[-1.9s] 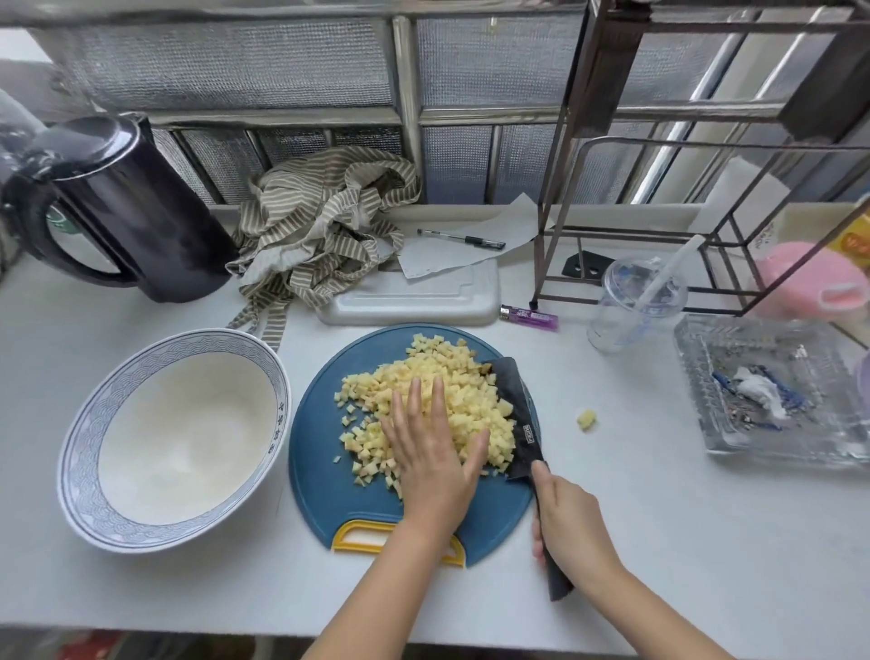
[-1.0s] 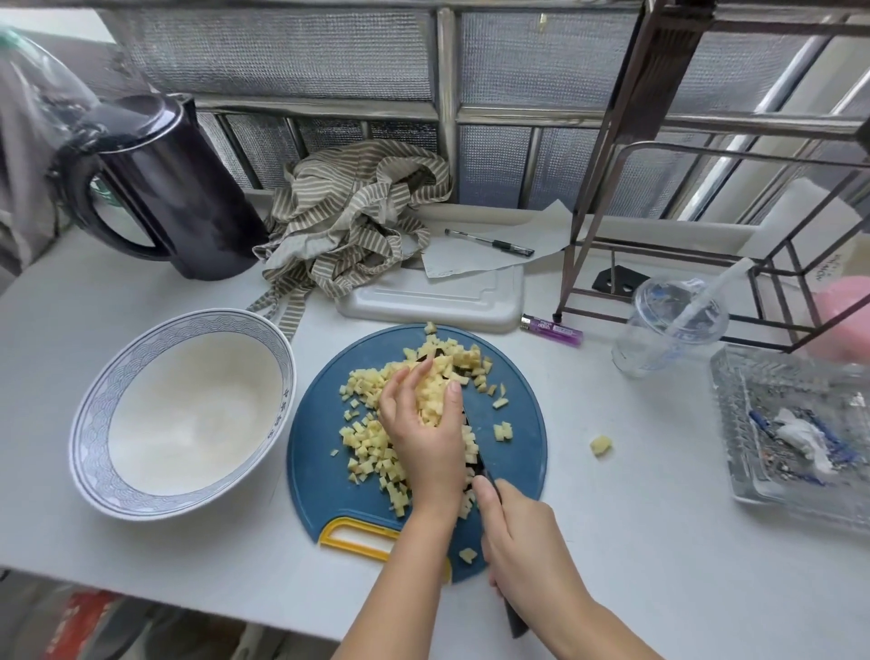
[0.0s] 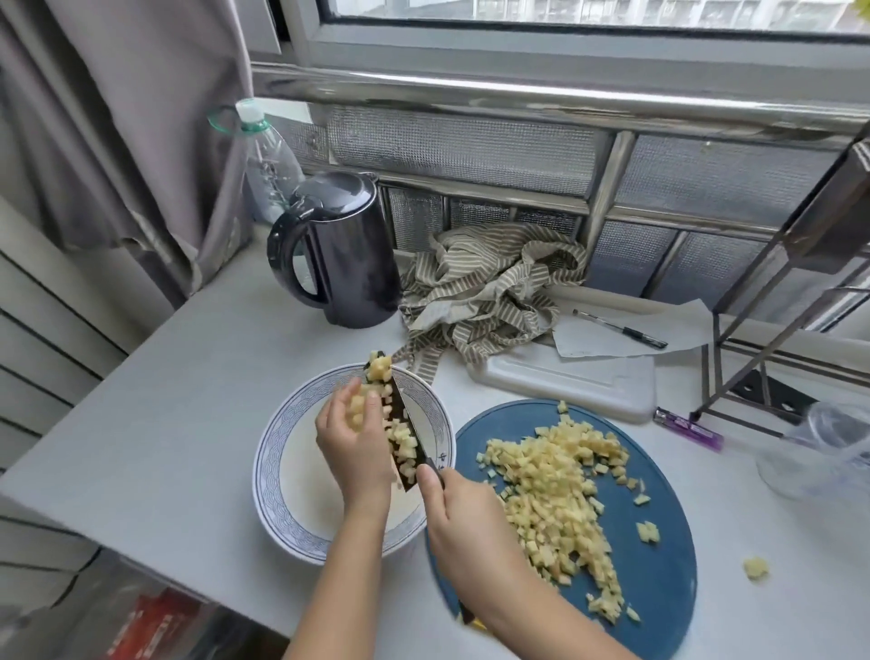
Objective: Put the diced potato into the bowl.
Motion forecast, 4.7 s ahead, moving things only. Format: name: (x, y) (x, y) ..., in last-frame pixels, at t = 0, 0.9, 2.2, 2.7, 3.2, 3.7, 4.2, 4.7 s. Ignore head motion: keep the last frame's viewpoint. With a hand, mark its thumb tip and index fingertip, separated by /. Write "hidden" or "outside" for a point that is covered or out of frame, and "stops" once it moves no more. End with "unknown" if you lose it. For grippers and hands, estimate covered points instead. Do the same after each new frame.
black kitchen knife: (423, 460) (393, 439) (631, 521) outside (773, 599) (689, 538) (633, 494) (607, 510)
scoop of diced potato: (382, 406) (357, 458) stops
scoop of diced potato: hidden hidden hidden hidden hidden (556, 476) (569, 462) (560, 462)
single potato chunk: (756, 567) (756, 567) (756, 567) (760, 586) hidden hidden hidden hidden
left hand: (368, 392)/(363, 380) (334, 392)/(347, 392) (511, 429)/(492, 405) (767, 580)/(760, 538) (676, 506)/(676, 491) (572, 411)/(572, 393) (563, 418)/(543, 406) (573, 430)/(528, 413)
right hand: (418, 460)/(428, 507) (406, 434)/(412, 488) (647, 533)/(642, 596) outside (799, 616)/outside (719, 548)/(711, 596) (651, 492)/(662, 534) (609, 508)/(634, 554)

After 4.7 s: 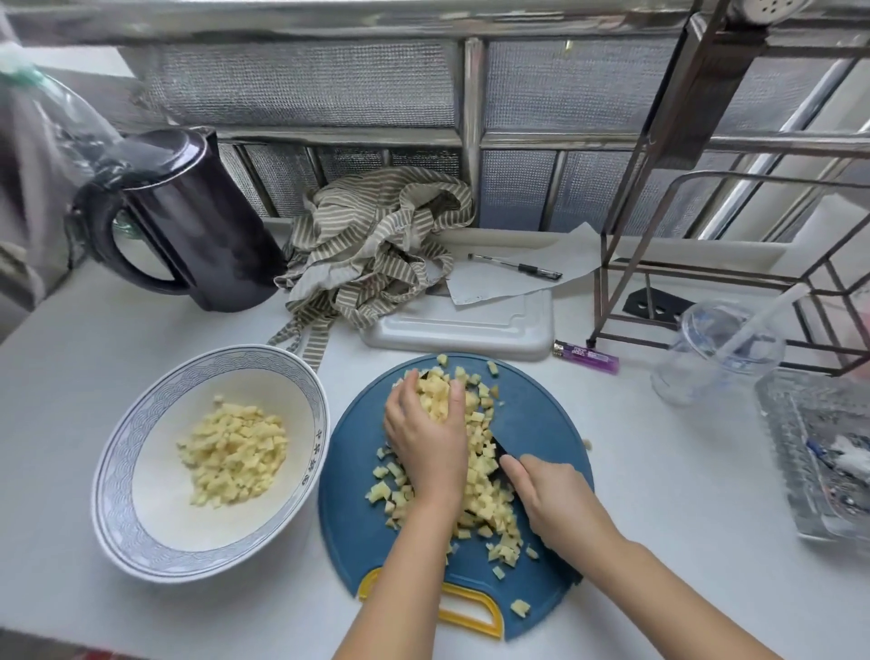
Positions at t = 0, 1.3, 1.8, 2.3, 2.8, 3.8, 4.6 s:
black kitchen knife: (500, 456) (477, 461) (229, 441) (252, 444) (237, 443) (224, 474) (280, 436)
scoop of diced potato: (455, 415) (422, 381) (207, 387) (243, 418) (241, 435) (228, 465) (228, 465)
left hand: (457, 380)/(417, 371) (432, 353)/(412, 328) (189, 349)/(170, 332) (187, 384)/(189, 364) (183, 407)/(193, 391) (159, 356)/(158, 342) (273, 399)/(262, 358)
right hand: (502, 453)/(529, 494) (483, 449)/(505, 516) (233, 424)/(260, 478) (250, 447)/(275, 475) (237, 446)/(264, 470) (230, 474)/(262, 498) (346, 484)/(331, 458)

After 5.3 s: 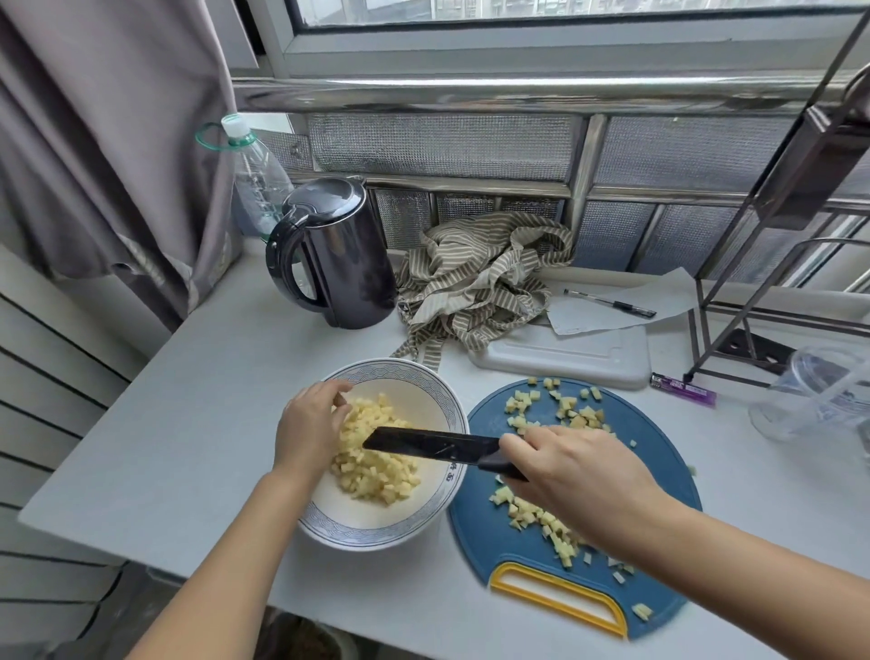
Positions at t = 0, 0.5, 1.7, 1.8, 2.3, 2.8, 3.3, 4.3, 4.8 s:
black kitchen knife: (469, 449) (663, 433) (663, 437) (658, 444) (754, 461) (797, 490) (751, 522) (695, 577) (628, 569)
scoop of diced potato: hidden hidden hidden hidden hidden hidden hidden (749, 593) (696, 565)
left hand: (346, 411)/(347, 395) (424, 371)/(425, 357) (560, 382)/(560, 374) (533, 376)/(529, 365) (598, 401)/(590, 387) (695, 462)/(687, 463) (677, 590)/(662, 510) (570, 485)/(514, 456) (600, 484)/(551, 455)
right hand: (514, 487)/(530, 467) (676, 457)/(704, 463) (696, 471)/(722, 466) (679, 466)/(706, 470) (772, 504)/(793, 514) (816, 530)/(841, 550) (776, 565)/(803, 586) (703, 598)/(726, 623) (616, 594)/(642, 602)

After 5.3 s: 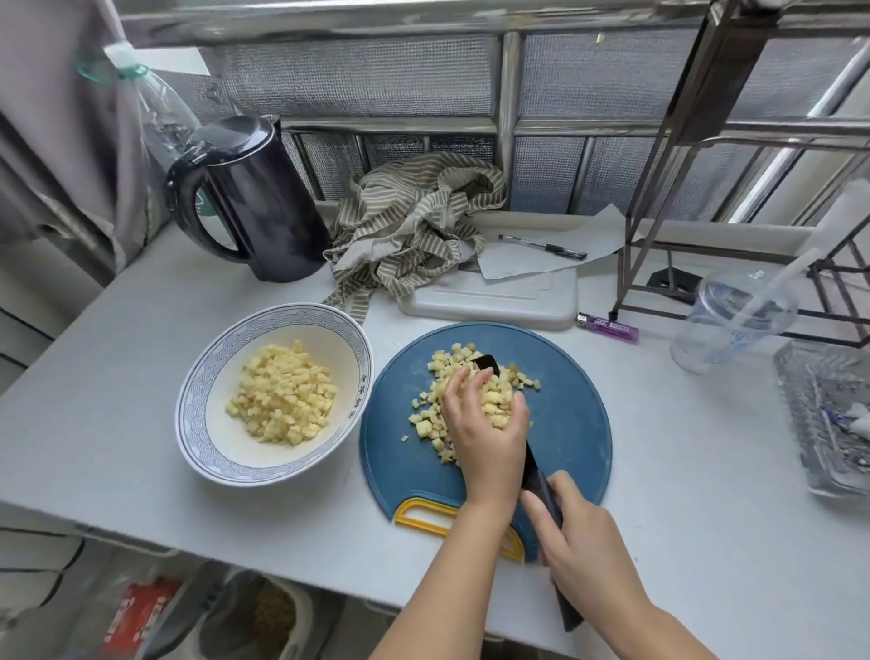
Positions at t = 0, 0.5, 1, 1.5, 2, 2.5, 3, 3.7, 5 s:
black kitchen knife: (530, 474) (499, 411) (320, 400) (304, 382) (281, 389) (332, 367) (310, 360) (538, 370) (574, 402)
scoop of diced potato: (493, 397) (453, 325) (260, 341) (267, 388) stops
scoop of diced potato: (449, 374) (449, 374) (449, 374) (449, 374) (449, 374) (449, 374) (449, 374) (449, 374) (470, 373)
left hand: (516, 394)/(495, 372) (479, 320)/(460, 300) (287, 331)/(275, 320) (241, 315)/(217, 292) (226, 298)/(212, 277) (237, 286)/(254, 308) (264, 308)/(252, 302) (381, 315)/(385, 313) (448, 367)/(421, 348)
right hand: (522, 493)/(549, 517) (487, 430)/(515, 451) (312, 411)/(339, 422) (305, 389)/(335, 395) (282, 402)/(313, 408) (332, 374)/(364, 383) (309, 368)/(342, 376) (554, 390)/(561, 415) (579, 405)/(608, 416)

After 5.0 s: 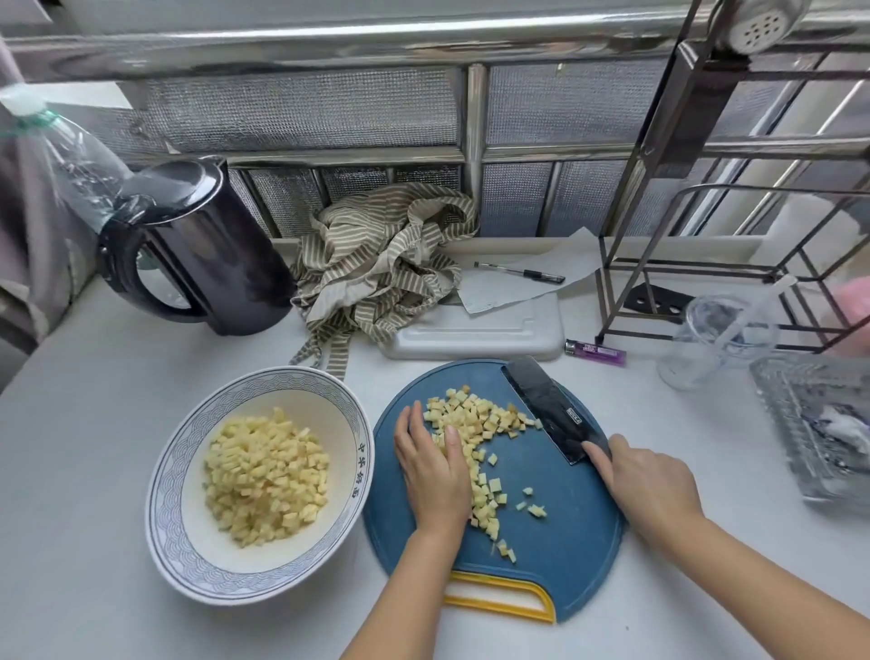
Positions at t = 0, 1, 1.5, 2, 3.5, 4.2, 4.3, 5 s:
black kitchen knife: (576, 438) (494, 475) (504, 475) (428, 451) (379, 454) (436, 460) (478, 451) (515, 412)
scoop of diced potato: (472, 425) (448, 427) (460, 417) (360, 383) (269, 473) stops
left hand: (451, 426)/(415, 401) (466, 413)/(428, 394) (483, 405)/(459, 379) (383, 366)/(362, 341) (225, 394)/(223, 386) (286, 400)/(265, 373) (290, 400)/(275, 372) (430, 463)/(399, 430)
right hand: (583, 443)/(610, 448) (494, 479)/(526, 504) (501, 484)/(537, 513) (419, 455)/(457, 472) (386, 457)/(432, 483) (446, 471)/(485, 495) (487, 459)/(518, 478) (535, 431)/(543, 420)

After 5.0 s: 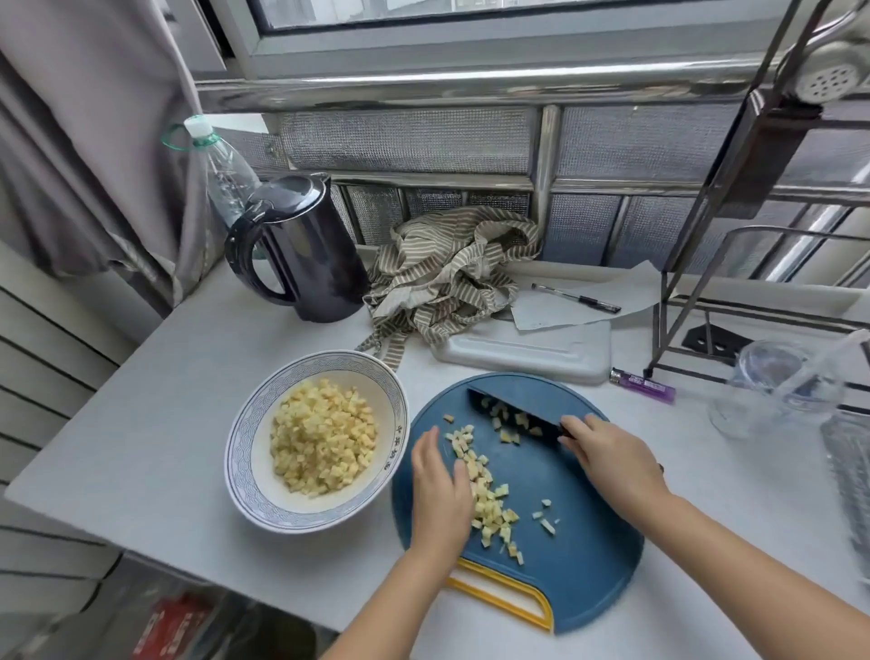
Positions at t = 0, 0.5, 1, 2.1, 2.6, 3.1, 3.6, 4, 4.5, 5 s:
black kitchen knife: (546, 427) (554, 450) (574, 543) (630, 496) (611, 495) (611, 517) (618, 517) (636, 481) (610, 487) (586, 513)
small heap of diced potato: (488, 490) (490, 505) (491, 509) (518, 499) (524, 515) stops
left hand: (456, 456)/(435, 423) (410, 490)/(406, 456) (406, 487)/(407, 454) (513, 469)/(474, 437) (504, 458)/(470, 413) (580, 507)/(582, 512) (558, 475)/(567, 486) (523, 494)/(473, 432) (535, 525)/(466, 433) (535, 523)/(472, 436)
right hand: (565, 450)/(573, 439) (584, 462)/(582, 453) (600, 535)/(612, 547) (640, 497)/(653, 507) (621, 513)/(641, 512) (636, 515)/(651, 527) (645, 514)/(652, 527) (656, 492)/(643, 468) (626, 489)/(625, 454) (597, 516)/(608, 473)

